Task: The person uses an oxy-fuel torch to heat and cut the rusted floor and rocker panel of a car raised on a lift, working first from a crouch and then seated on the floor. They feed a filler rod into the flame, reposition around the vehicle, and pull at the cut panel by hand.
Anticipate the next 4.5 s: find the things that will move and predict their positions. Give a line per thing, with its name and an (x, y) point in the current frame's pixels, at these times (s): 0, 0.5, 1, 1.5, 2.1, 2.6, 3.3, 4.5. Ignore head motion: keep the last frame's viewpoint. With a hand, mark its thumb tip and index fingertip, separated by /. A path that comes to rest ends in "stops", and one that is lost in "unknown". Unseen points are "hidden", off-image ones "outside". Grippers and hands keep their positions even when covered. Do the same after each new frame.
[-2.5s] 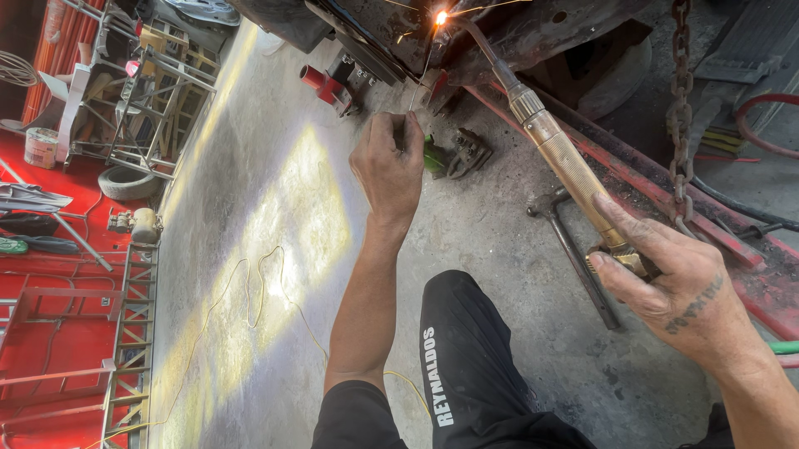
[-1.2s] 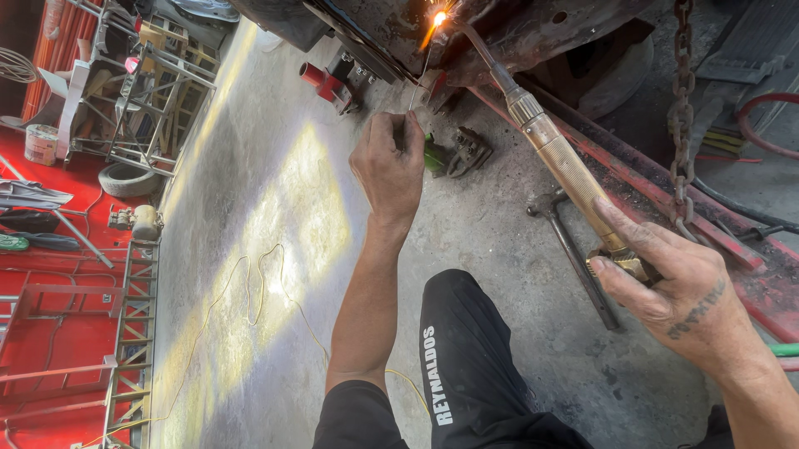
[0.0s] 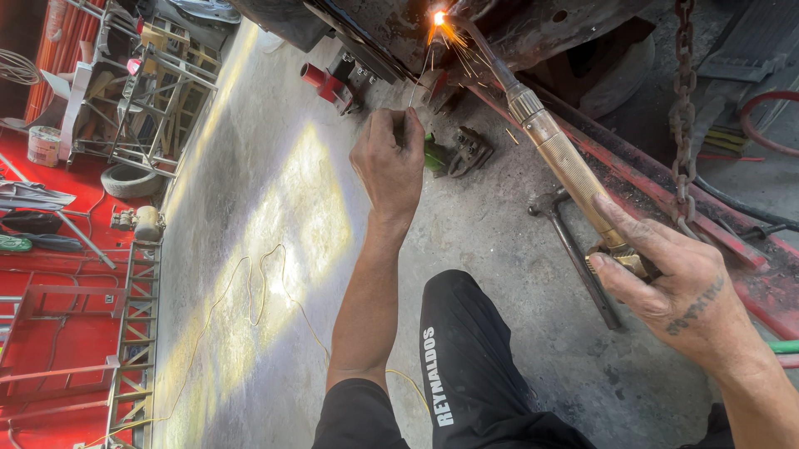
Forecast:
thin metal filler rod: (419, 77) (420, 78) (421, 75) (422, 74) (430, 81) (466, 121) (480, 190) (484, 194)
left hand: (414, 111)/(407, 128) (417, 112)/(410, 130) (418, 110)/(411, 125) (418, 108)/(412, 123) (422, 117)/(416, 131) (452, 161)/(445, 173) (471, 205)/(462, 215) (470, 219)/(474, 225)

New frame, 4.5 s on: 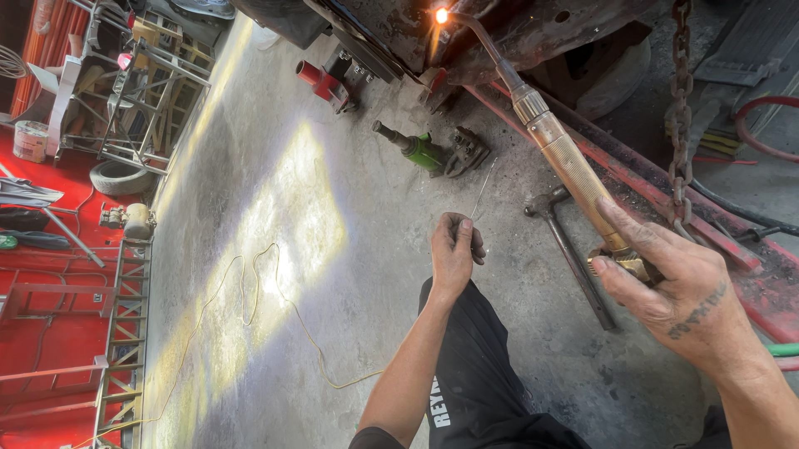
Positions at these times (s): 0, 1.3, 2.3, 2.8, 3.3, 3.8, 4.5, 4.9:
thin metal filler rod: (481, 195) (454, 102) (443, 82) (443, 79) stops
left hand: (467, 219)/(471, 225) (450, 142)/(459, 148) (440, 117)/(449, 120) (439, 116)/(449, 120) (441, 117)/(450, 121) (440, 112)/(450, 115) stops

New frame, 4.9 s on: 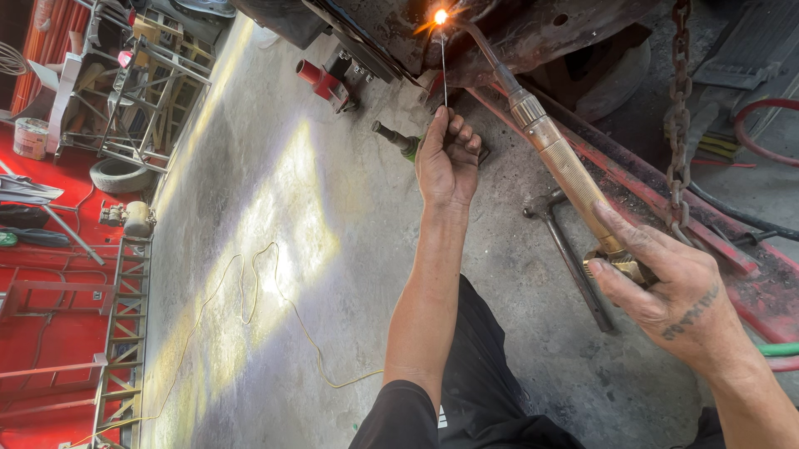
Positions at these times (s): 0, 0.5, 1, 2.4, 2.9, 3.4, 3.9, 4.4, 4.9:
brass oxy-fuel torch with hoses: (552, 146) (550, 145) (552, 146) (551, 143) (523, 220) (436, 299) (415, 317) (422, 321) (427, 313)
thin metal filler rod: (444, 75) (440, 73) (441, 71) (443, 74) (465, 195) (449, 268) (428, 302) (428, 288) (434, 275)
ball-peen hammer: (571, 262) (571, 262) (571, 262) (571, 262) (571, 262) (571, 262) (566, 251) (566, 244) (521, 226)
left hand: (438, 112)/(448, 116) (436, 109)/(446, 110) (435, 107)/(445, 109) (438, 113)/(449, 116) (467, 223)/(485, 225) (443, 294)/(450, 293) (425, 311)/(433, 311) (422, 304)/(430, 307) (427, 296)/(435, 298)
right hand: (587, 272)/(602, 208) (588, 272)/(599, 205) (591, 272)/(603, 205) (589, 267)/(601, 199) (577, 325)/(570, 257) (527, 407)/(445, 395) (568, 265)/(587, 253) (566, 271)/(582, 269) (508, 245)/(518, 238)

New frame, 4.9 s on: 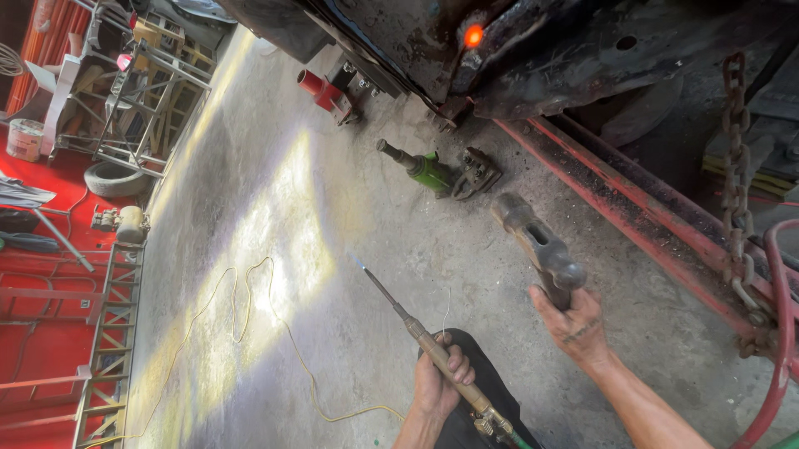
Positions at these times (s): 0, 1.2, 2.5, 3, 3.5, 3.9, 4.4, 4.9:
brass oxy-fuel torch with hoses: (438, 357) (439, 350) (440, 349) (441, 346) (415, 358) (430, 351) (452, 331) (467, 322)
thin metal filler rod: (447, 313) (446, 307) (451, 308) (453, 307) (455, 303) (457, 299) (459, 295) (472, 286)
ball-peen hammer: (549, 268) (523, 149) (580, 188) (519, 149) (476, 300) (428, 299) (440, 283) (419, 287)
left hand: (438, 337)/(447, 340) (438, 331)/(448, 335) (443, 333)/(451, 337) (445, 334)/(454, 339) (420, 342)/(430, 344) (434, 338)/(445, 345) (454, 319)/(461, 323) (466, 311)/(473, 314)
right hand: (535, 290)/(545, 281) (517, 177)/(529, 182) (525, 204)/(528, 197) (522, 173)/(533, 172) (458, 316)/(465, 287) (415, 309)/(397, 260) (438, 276)/(434, 228) (429, 282)/(431, 225)

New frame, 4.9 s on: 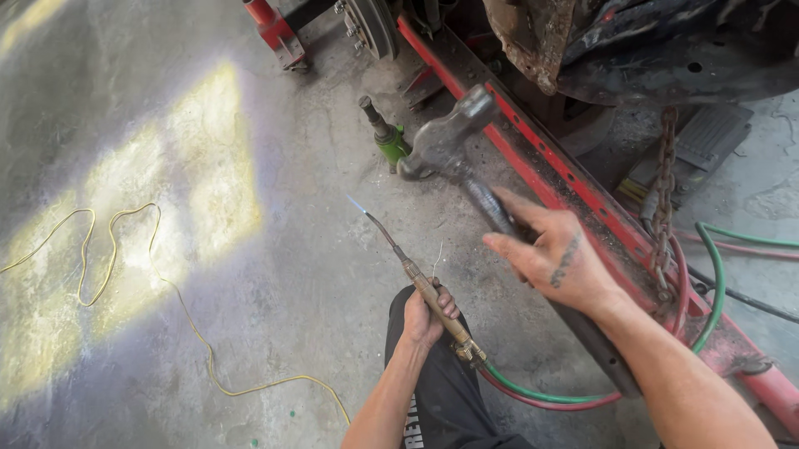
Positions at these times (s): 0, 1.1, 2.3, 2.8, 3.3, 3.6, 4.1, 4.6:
brass oxy-fuel torch with hoses: (428, 292) (422, 315) (576, 444) (708, 413) (661, 283) (661, 270) (688, 278) (626, 432)
thin metal filler rod: (438, 259) (436, 281) (572, 388) (534, 442) (510, 320) (520, 292) (532, 293) (583, 348)
ball-peen hammer: (518, 237) (539, 267) (525, 284) stops
left hand: (429, 281)/(435, 284) (424, 305)/(433, 310) (553, 432)/outside (520, 370)/(524, 389) (500, 277)/(505, 290) (509, 254)/(515, 271) (521, 302)/(531, 318) (563, 411)/(628, 434)
right hand: (490, 238)/(488, 188) (528, 297)/(536, 263) outside outside outside/(738, 353) outside/(769, 347) outside unknown

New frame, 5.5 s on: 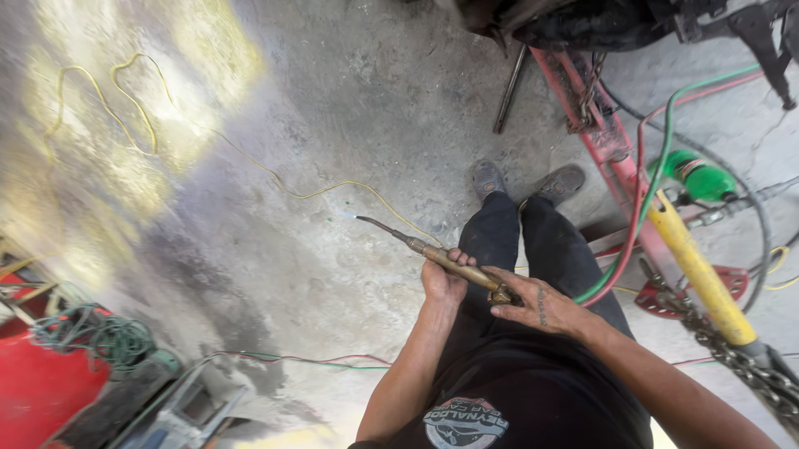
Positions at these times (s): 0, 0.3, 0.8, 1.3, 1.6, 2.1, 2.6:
brass oxy-fuel torch with hoses: (434, 254) (427, 257) (458, 255) (474, 267) (452, 266) (398, 197) (421, 205)
left hand: (439, 249)/(446, 252) (429, 247)/(435, 251) (453, 248)/(459, 249) (474, 258)/(479, 253) (447, 253)/(453, 256) (394, 163)/(405, 160) (413, 192)/(424, 194)
right hand: (493, 313)/(485, 267) (489, 304)/(484, 263) (542, 208)/(540, 195) (503, 182)/(503, 174) (549, 222)/(539, 213) outside outside

